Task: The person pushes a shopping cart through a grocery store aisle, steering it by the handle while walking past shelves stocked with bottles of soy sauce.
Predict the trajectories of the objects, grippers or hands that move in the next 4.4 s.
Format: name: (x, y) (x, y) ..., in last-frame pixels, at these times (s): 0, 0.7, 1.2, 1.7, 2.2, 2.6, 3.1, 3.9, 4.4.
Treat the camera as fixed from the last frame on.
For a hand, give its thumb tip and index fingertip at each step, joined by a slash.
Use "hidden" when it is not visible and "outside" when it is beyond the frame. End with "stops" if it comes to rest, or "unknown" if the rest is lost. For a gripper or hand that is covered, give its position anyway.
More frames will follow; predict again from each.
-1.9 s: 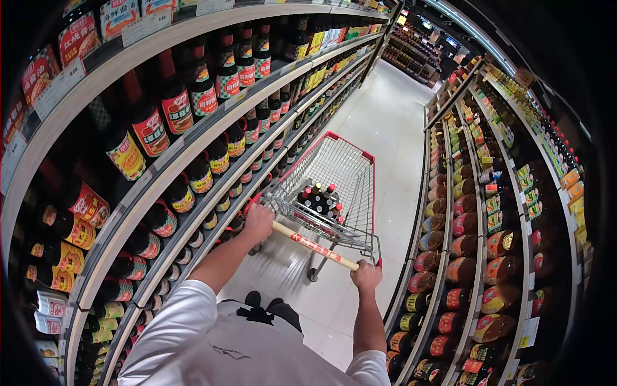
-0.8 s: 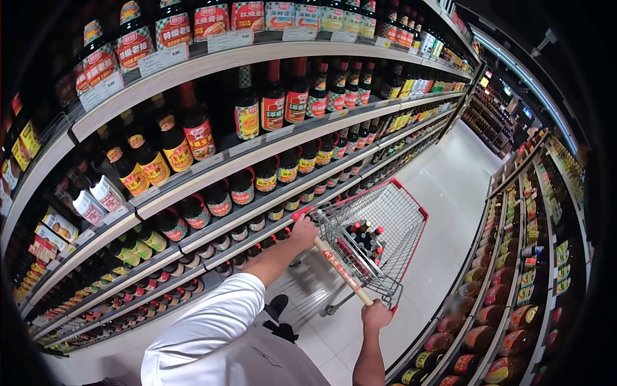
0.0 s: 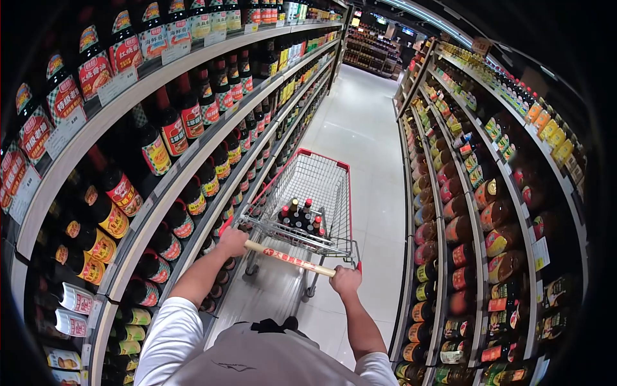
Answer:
metal shopping cart with red trim: (305, 214) (291, 224) (288, 229) (286, 241) (285, 254) (283, 271) (270, 302) (260, 321) (238, 341)
left hand: (244, 249)/(241, 243) (230, 257)/(230, 254) (230, 264)/(230, 263) (229, 278)/(228, 276) (228, 293)/(227, 290) (225, 311)/(223, 308) (219, 329)/(217, 326) (208, 342)/(207, 339) (199, 357)/(198, 353)
right hand: (336, 274)/(337, 273) (323, 293)/(331, 291) (326, 300)/(333, 297) (323, 314)/(334, 312) (323, 330)/(330, 331) (321, 347)/(326, 346) (316, 365)/(322, 363) (307, 376)/(315, 370) outside/(303, 385)

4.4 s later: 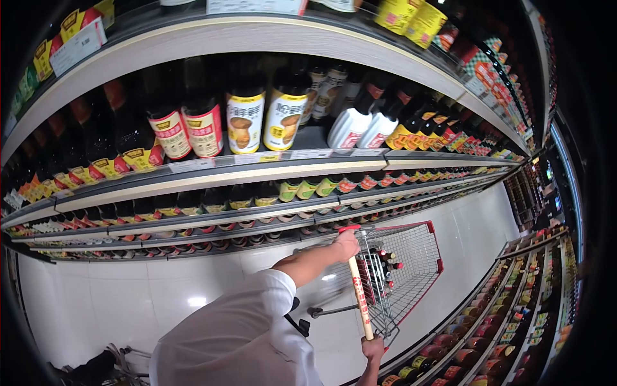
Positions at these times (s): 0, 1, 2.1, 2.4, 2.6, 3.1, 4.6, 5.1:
metal shopping cart with red trim: (390, 270) (361, 271) (327, 293) (315, 293) (308, 296) (291, 304) (222, 299) (212, 311)
left hand: (343, 255)/(344, 253) (318, 258)/(318, 257) (276, 266)/(276, 265) (267, 266)/(265, 265) (256, 269)/(256, 268) (242, 271)/(242, 271) (185, 282)/(186, 280) (174, 281)/(174, 280)
right hand: (365, 339)/(368, 339) (333, 346)/(333, 350) (301, 357)/(306, 358) (291, 359)/(297, 363) (287, 362)/(291, 365) (266, 366)/(272, 368) (214, 374)/(220, 376) (200, 374)/(209, 374)

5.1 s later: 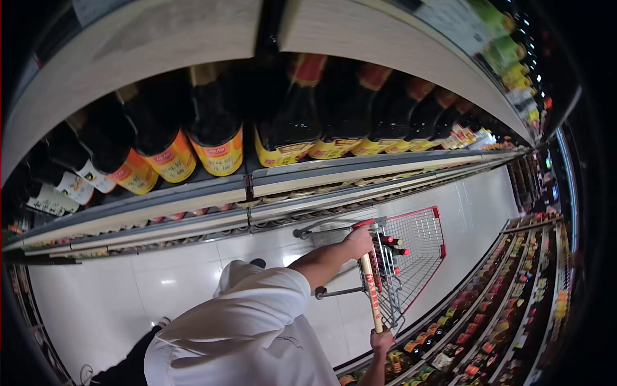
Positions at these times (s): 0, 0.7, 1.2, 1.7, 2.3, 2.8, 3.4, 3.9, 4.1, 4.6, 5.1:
metal shopping cart with red trim: (399, 264) (391, 265) (375, 279) (362, 288) (353, 303) (346, 314) (331, 316) (304, 317) (292, 320) (273, 320) (255, 322)
left hand: (358, 250)/(357, 249) (340, 256)/(340, 256) (323, 261)/(323, 262) (307, 267)/(309, 266) (288, 275)/(291, 272) (274, 285)/(276, 282) (257, 283)/(260, 280) (235, 282)/(235, 279) (226, 282)/(227, 279) (209, 283)/(209, 280) (198, 284)/(197, 281)
right hand: (374, 331)/(379, 328) (360, 338)/(365, 340) (347, 346)/(351, 346) (333, 352)/(338, 353) (315, 361)/(325, 356) (290, 347)/(305, 348) (278, 349)/(295, 347) (254, 347)/(268, 348) (242, 349)/(259, 349) (232, 347)/(246, 350) (219, 351)/(235, 349)

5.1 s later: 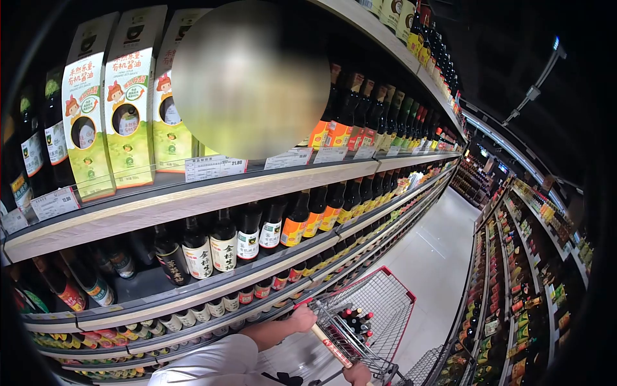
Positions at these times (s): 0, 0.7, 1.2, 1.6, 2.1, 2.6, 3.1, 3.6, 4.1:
metal shopping cart with red trim: (361, 321) (346, 329) (335, 331) (328, 336) (330, 352) (325, 366) (325, 371) (317, 381) outside
left hand: (307, 325)/(305, 324) (295, 332)/(294, 331) (287, 337)/(287, 336) (279, 342)/(278, 341) (271, 352)/(271, 349) (258, 370)/(259, 365) (252, 375)/(252, 371) (248, 382)/(249, 377) outside
right hand: (344, 369)/(352, 363) (332, 377)/(341, 376) (323, 382)/(329, 379) outside outside outside outside outside outside

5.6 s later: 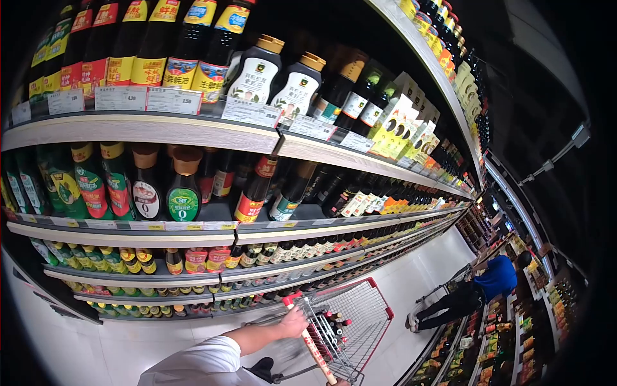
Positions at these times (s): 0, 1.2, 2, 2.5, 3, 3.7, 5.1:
metal shopping cart with red trim: (338, 326) (317, 336) (305, 352) (293, 363) (289, 367) (280, 369) (207, 366)
left hand: (300, 330)/(299, 327) (272, 338)/(273, 334) (244, 342)/(245, 340) (226, 346)/(226, 342) (215, 345)/(215, 339) (207, 343)/(207, 338) (162, 345)/(164, 342)
right hand: (327, 383)/(336, 379) outside outside outside outside outside outside

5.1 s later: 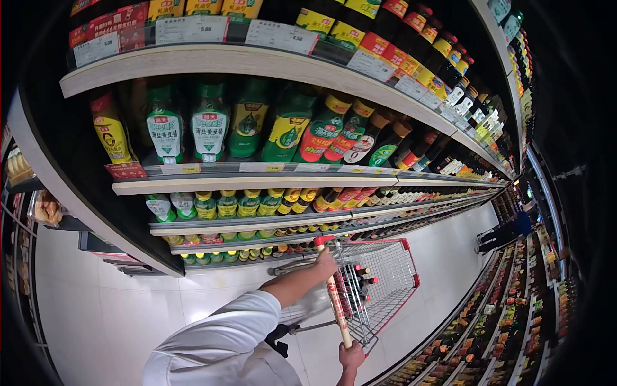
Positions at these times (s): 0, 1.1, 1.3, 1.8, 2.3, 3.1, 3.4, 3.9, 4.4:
metal shopping cart with red trim: (366, 284) (356, 282) (352, 282) (344, 285) (339, 295) (326, 311) (327, 311) (342, 300) (347, 283)
left hand: (322, 276)/(324, 272) (314, 277)/(316, 276) (312, 279)/(315, 277) (306, 284)/(308, 282) (292, 286)/(294, 283) (267, 282)/(269, 277) (267, 282)/(268, 279) (278, 278)/(287, 272) (295, 271)/(297, 267)
right hand: (342, 344)/(349, 347) (334, 351)/(336, 356) (333, 352)/(335, 356) (327, 355)/(329, 358) (324, 359)/(327, 360) (295, 365)/(300, 366) (294, 364)/(299, 366) (304, 356)/(311, 356) (322, 348)/(327, 350)

